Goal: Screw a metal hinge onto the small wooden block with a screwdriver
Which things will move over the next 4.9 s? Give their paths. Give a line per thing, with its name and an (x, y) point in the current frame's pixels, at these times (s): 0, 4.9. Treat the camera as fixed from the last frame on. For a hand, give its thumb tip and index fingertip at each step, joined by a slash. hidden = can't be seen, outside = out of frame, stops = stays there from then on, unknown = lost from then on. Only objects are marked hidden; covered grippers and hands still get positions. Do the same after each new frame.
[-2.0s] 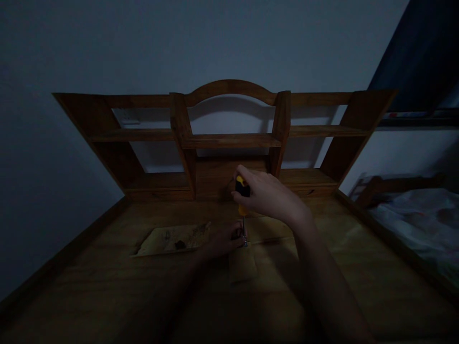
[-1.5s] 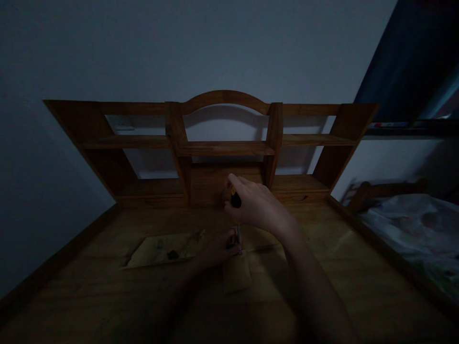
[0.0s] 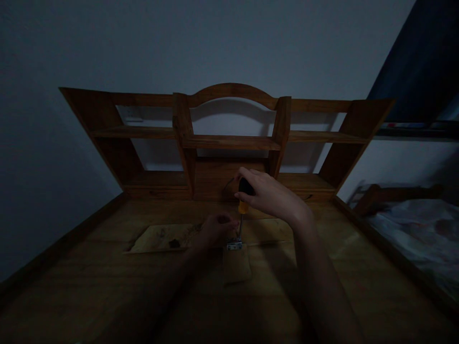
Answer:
right hand: (238, 194)/(237, 183) (250, 202)/(239, 193)

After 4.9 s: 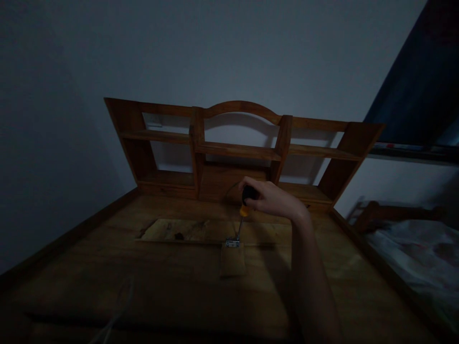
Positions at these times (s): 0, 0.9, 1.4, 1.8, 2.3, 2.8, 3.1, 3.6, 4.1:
right hand: (250, 202)/(241, 194) (250, 202)/(242, 194) (238, 196)/(241, 193) (238, 197)/(236, 188) (236, 197)/(237, 188) (238, 198)/(239, 185) (243, 199)/(238, 186) (241, 198)/(238, 182) (239, 195)/(240, 186)

